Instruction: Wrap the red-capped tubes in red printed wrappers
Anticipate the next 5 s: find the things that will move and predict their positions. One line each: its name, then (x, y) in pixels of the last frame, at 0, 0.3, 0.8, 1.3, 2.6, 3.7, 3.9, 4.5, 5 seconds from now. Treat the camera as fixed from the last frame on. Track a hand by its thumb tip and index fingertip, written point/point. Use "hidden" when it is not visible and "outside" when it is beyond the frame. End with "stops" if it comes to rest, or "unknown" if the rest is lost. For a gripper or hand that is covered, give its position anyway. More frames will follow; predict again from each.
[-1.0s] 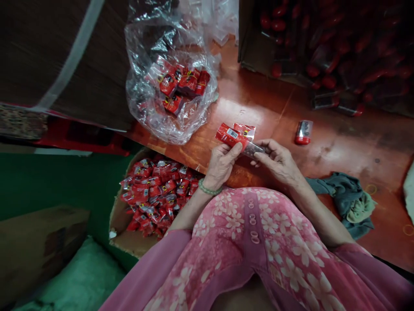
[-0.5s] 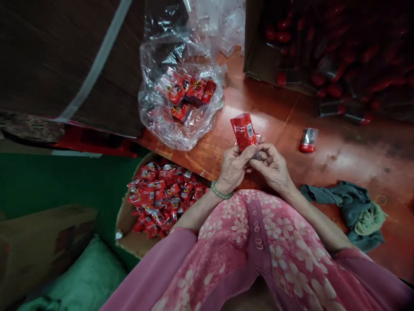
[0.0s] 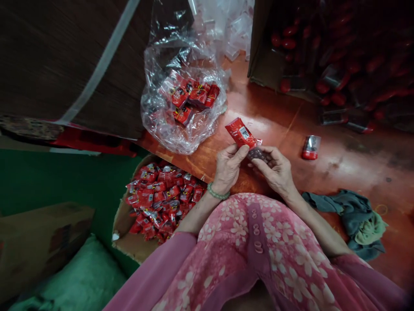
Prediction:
red-capped clear tube: (256, 154) (255, 150) (257, 148) (251, 144) (248, 156) hidden hidden hidden hidden
red printed wrapper: (241, 135) (241, 132) (239, 133) (237, 134) (246, 152) hidden hidden hidden hidden
red-capped clear tube: (311, 147) (311, 147) (311, 147) (311, 147) (311, 147) (311, 147) (311, 147) (310, 147) (299, 146)
left hand: (250, 146)/(252, 145) (250, 145)/(249, 144) (250, 144)/(249, 144) (250, 141)/(253, 145) (253, 161)/(261, 166) (217, 169)/(217, 156) (252, 153)/(256, 142) (258, 152)/(256, 151) (257, 149)/(251, 152)
right hand: (253, 161)/(255, 151) (254, 159)/(255, 149) (251, 157)/(254, 141) (248, 153)/(254, 140) (251, 176)/(254, 156) (257, 154)/(253, 148) (256, 153)/(252, 148) (321, 154)/(302, 143) (298, 152)/(300, 140)

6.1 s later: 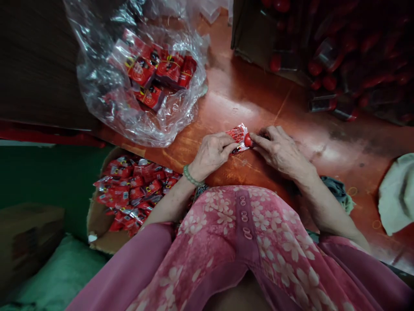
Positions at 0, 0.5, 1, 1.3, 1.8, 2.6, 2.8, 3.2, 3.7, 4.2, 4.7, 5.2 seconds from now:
red-capped clear tube: (253, 140) (267, 137) (253, 152) (260, 133) (247, 137) (247, 151) (257, 143) (250, 153) (248, 156) (251, 156) (250, 165) (250, 164)
red printed wrapper: hidden (236, 139) (237, 154) (233, 141) (231, 143) (228, 153) (230, 151) (230, 156) (229, 159) (234, 159) (236, 168) (233, 167)
left hand: (239, 145)/(237, 149) (242, 149)/(235, 149) (242, 154)/(236, 153) (235, 148)/(234, 150) (234, 155)/(231, 154) (234, 159)/(229, 157) (235, 158)/(230, 155) (238, 161)/(233, 157) (241, 163)/(239, 157) (243, 161)/(243, 157) (243, 164)/(244, 166) (242, 166)/(243, 167)
right hand: (254, 147)/(248, 138) (275, 139)/(265, 136) (257, 154)/(250, 150) (263, 135)/(257, 134) (247, 139)/(245, 138) (250, 156)/(245, 150) (258, 149)/(253, 144) (250, 158)/(245, 153) (247, 160)/(242, 158) (249, 160)/(244, 160) (243, 172)/(234, 163) (244, 171)/(235, 159)

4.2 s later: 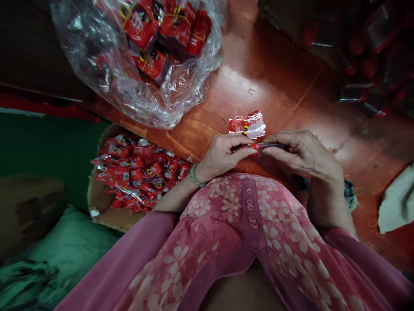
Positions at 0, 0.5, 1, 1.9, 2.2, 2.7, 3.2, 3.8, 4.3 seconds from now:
red-capped clear tube: (267, 148) (265, 158) (265, 157) (265, 147) (265, 145) (260, 144) (259, 146) (264, 146) (262, 143)
red printed wrapper: (246, 149) (246, 159) (244, 157) (238, 144) (236, 142) (233, 141) (235, 144) (239, 144) (234, 141)
left hand: (256, 152)/(256, 148) (256, 155)/(255, 157) (255, 158)/(254, 158) (247, 153)/(248, 137) (249, 146)/(249, 141) (249, 150)/(248, 133) (252, 149)/(250, 143) (256, 149)/(253, 142) (249, 147)/(247, 140)
right hand: (264, 152)/(257, 152) (256, 165)/(245, 153) (257, 163)/(247, 149) (255, 153)/(249, 139) (252, 152)/(253, 131) (250, 154)/(251, 137) (251, 154)/(250, 148) (251, 152)/(253, 146) (254, 151)/(249, 140)

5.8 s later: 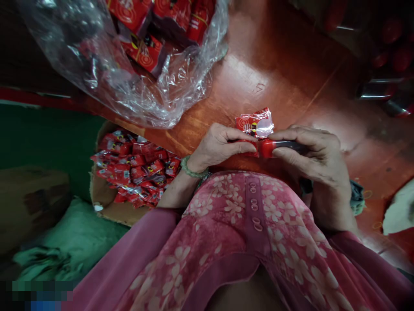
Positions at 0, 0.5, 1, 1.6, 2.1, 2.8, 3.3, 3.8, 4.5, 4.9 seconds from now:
red-capped clear tube: (281, 148) (274, 150) (272, 146) (277, 137) (277, 120) (264, 109) (264, 110) (265, 111) (263, 115) (171, 151)
red printed wrapper: (248, 148) (253, 152) (252, 149) (259, 133) (249, 107) (235, 75) (246, 81) (255, 102) (262, 110) (168, 151)
left hand: (258, 150)/(256, 145) (263, 157)/(258, 158) (268, 153)/(257, 155) (250, 155)/(261, 131) (277, 124)/(268, 124) (269, 92)/(264, 91) (275, 102)/(270, 101) (280, 107)/(278, 112) (290, 127)/(286, 120) (195, 158)/(198, 143)
right hand: (271, 153)/(264, 144) (264, 155)/(251, 153) (264, 150)/(255, 148) (285, 134)/(274, 127) (275, 121)/(267, 109) (261, 120)/(257, 109) (268, 121)/(259, 112) (267, 126)/(263, 117) (265, 136)/(268, 126) (267, 134)/(258, 121)

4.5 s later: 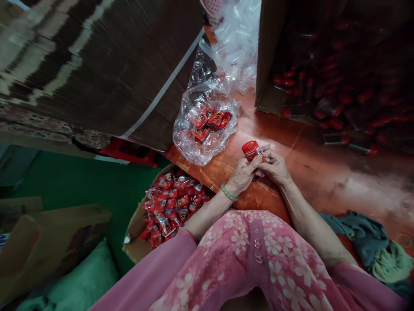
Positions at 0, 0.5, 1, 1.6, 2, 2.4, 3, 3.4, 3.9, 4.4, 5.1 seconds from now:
red-capped clear tube: (254, 154) (204, 172) hidden hidden hidden hidden hidden hidden hidden hidden hidden
red printed wrapper: (252, 151) (202, 172) hidden hidden hidden hidden hidden hidden hidden hidden hidden
red-capped clear tube: hidden hidden hidden hidden hidden (305, 134) (292, 159) (271, 160) (269, 165) (271, 164) (276, 158)
red printed wrapper: hidden hidden hidden hidden hidden hidden (258, 168) (250, 174) (254, 176) (252, 175) (251, 173)
left hand: (263, 156)/(270, 156) (215, 175)/(218, 171) unknown
right hand: (255, 164)/(262, 162) (257, 164)/(255, 159) (288, 150)/(288, 150) (315, 143)/(327, 126) (308, 141)/(319, 135) (301, 149)/(297, 143) (272, 167)/(281, 161) (253, 167)/(258, 166) (250, 172)/(261, 174) (254, 175)/(255, 168) (269, 168)/(269, 164)

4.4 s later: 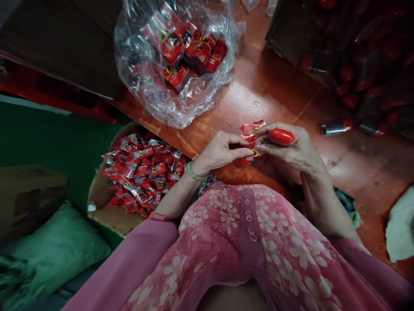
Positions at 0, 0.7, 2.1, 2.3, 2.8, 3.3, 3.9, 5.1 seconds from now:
red-capped clear tube: (281, 137) (293, 130) (265, 149) (264, 149) (263, 149) (262, 144) (268, 144) hidden
left hand: (258, 153)/(253, 153) (255, 149)/(244, 148) (253, 158)/(248, 159) (256, 161)/(252, 157) (261, 152)/(257, 154) (264, 152)/(263, 148) (269, 149)/(259, 155) (246, 115)/(246, 119)
right hand: (256, 150)/(256, 140) (279, 142)/(279, 137) (258, 154)/(256, 149) (256, 160)/(255, 156) (252, 140)/(258, 148) (248, 136)/(258, 143) (267, 141)/(265, 142) (251, 133)/(249, 131)

